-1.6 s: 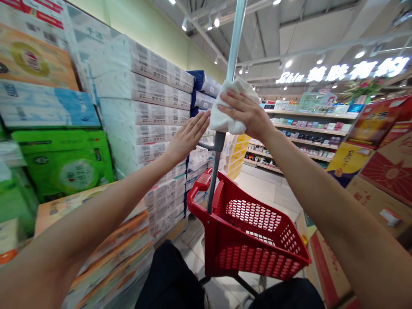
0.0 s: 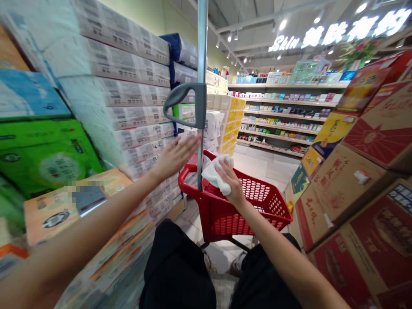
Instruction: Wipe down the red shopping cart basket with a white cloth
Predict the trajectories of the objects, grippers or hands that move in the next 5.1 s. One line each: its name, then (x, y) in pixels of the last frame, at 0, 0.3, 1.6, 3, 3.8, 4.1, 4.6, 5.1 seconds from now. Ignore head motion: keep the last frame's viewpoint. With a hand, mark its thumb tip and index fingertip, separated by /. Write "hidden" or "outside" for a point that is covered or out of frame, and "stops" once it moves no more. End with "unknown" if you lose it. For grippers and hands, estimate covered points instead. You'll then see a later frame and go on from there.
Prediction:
white cloth: (218, 173) (218, 199) (257, 216) (246, 211) (235, 207) (226, 204) (254, 211) (225, 204)
red shopping cart: (237, 201) (238, 197) (237, 198) (232, 194) (231, 192) stops
left hand: (185, 157)/(201, 144) (196, 199)/(208, 185) (206, 207)/(214, 190) (208, 209)/(213, 191) stops
right hand: (217, 180)/(213, 167) (215, 202)/(209, 190) (249, 218)/(244, 204) (238, 211)/(237, 196) (229, 212)/(228, 195) (219, 208)/(218, 192) (245, 214)/(247, 199) (218, 208)/(217, 193)

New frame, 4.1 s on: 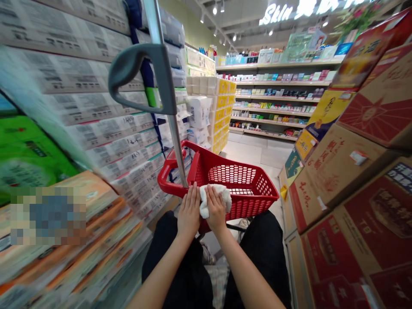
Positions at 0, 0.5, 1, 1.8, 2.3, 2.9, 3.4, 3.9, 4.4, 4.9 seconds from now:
white cloth: (215, 200) (246, 204) (214, 200) (212, 201) (225, 201) (224, 201) (223, 202) (245, 204) (213, 200) (246, 204)
right hand: (208, 204)/(205, 188) (238, 207)/(239, 192) (207, 205)/(204, 189) (206, 204)/(204, 187) (219, 206)/(216, 189) (218, 206)/(216, 188) (217, 208)/(213, 190) (236, 207)/(235, 190) (205, 205)/(203, 188) (240, 209)/(238, 192)

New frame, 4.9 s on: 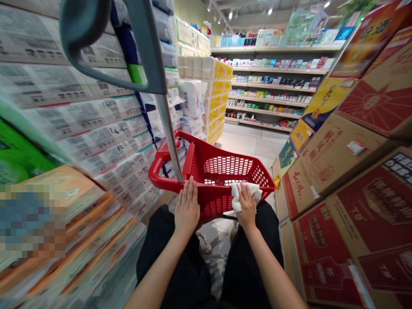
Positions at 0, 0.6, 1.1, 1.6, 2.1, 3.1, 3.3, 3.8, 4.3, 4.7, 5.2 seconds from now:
white cloth: (245, 196) (210, 195) (239, 196) (209, 195) (221, 195) (211, 195) (222, 195) (229, 196) (214, 195) (247, 196) (227, 196)
right hand: (238, 201)/(237, 185) (200, 200)/(200, 181) (233, 202)/(231, 186) (199, 199)/(197, 181) (214, 201)/(211, 183) (203, 200)/(199, 182) (216, 201)/(213, 184) (221, 199)/(219, 183) (207, 201)/(204, 183) (240, 200)/(238, 185) (219, 200)/(217, 183)

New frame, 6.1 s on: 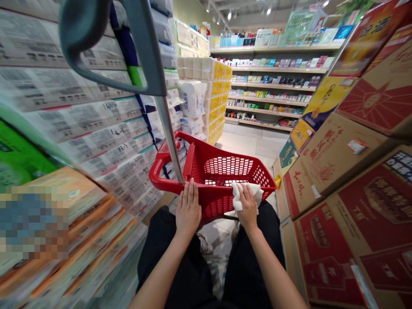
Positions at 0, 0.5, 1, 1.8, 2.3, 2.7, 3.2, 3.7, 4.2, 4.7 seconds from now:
white cloth: (247, 197) (211, 196) (245, 196) (212, 195) (247, 196) (215, 195) (234, 196) (242, 197) (214, 195) (250, 196)
right hand: (239, 200)/(237, 185) (202, 200)/(200, 182) (237, 201)/(235, 185) (203, 200)/(200, 182) (239, 201)/(236, 185) (207, 199)/(205, 182) (227, 200)/(224, 184) (233, 200)/(231, 184) (206, 200)/(203, 182) (242, 200)/(239, 185)

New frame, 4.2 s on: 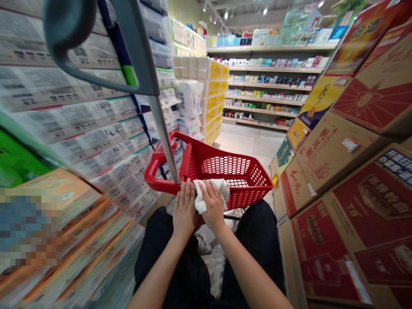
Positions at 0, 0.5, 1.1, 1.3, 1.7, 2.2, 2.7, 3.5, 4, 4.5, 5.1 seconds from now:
white cloth: (210, 195) (247, 196) (211, 195) (222, 195) (244, 197) (209, 196) (245, 196) (224, 195) (244, 195) (233, 194) (232, 188)
red shopping cart: (212, 178) (212, 179) (213, 178) (212, 179) (212, 179) (213, 179) (212, 179) (212, 178) (212, 178) (207, 174) (213, 167)
left hand: (195, 202)/(193, 184) (194, 204)/(192, 184) (195, 202)/(193, 184) (194, 203)/(193, 184) (194, 203)/(193, 184) (195, 202)/(194, 184) (194, 204)/(193, 184) (194, 203)/(193, 184) (193, 203)/(193, 183) (182, 196)/(179, 174) (185, 185)/(183, 163)
right hand: (203, 200)/(199, 183) (239, 200)/(236, 184) (202, 200)/(199, 183) (215, 202)/(212, 185) (236, 201)/(233, 184) (200, 200)/(196, 183) (238, 200)/(234, 184) (218, 202)/(213, 184) (238, 200)/(233, 185) (225, 198)/(221, 182) (224, 190)/(220, 175)

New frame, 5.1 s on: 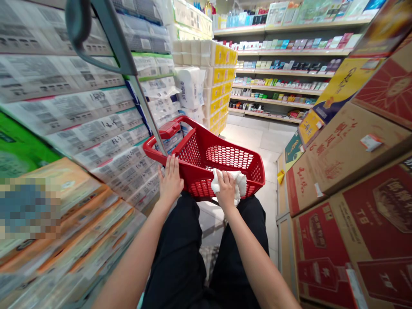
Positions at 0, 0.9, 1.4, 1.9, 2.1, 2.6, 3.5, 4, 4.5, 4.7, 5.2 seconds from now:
white cloth: (229, 185) (225, 186) (263, 187) (228, 184) (239, 185) (250, 186) (260, 186) (225, 184) (259, 187) (258, 186) (228, 184)
red shopping cart: (209, 162) (202, 166) stops
left hand: (179, 179)/(178, 157) (205, 193)/(209, 174) stops
right hand: (220, 186)/(217, 170) (218, 189)/(213, 174) (257, 188)/(253, 176) (221, 188)/(216, 173) (234, 190)/(229, 175) (243, 190)/(240, 174) (254, 188)/(251, 176) (218, 189)/(214, 173) (254, 192)/(250, 176) (254, 191)/(251, 175) (224, 191)/(216, 174)

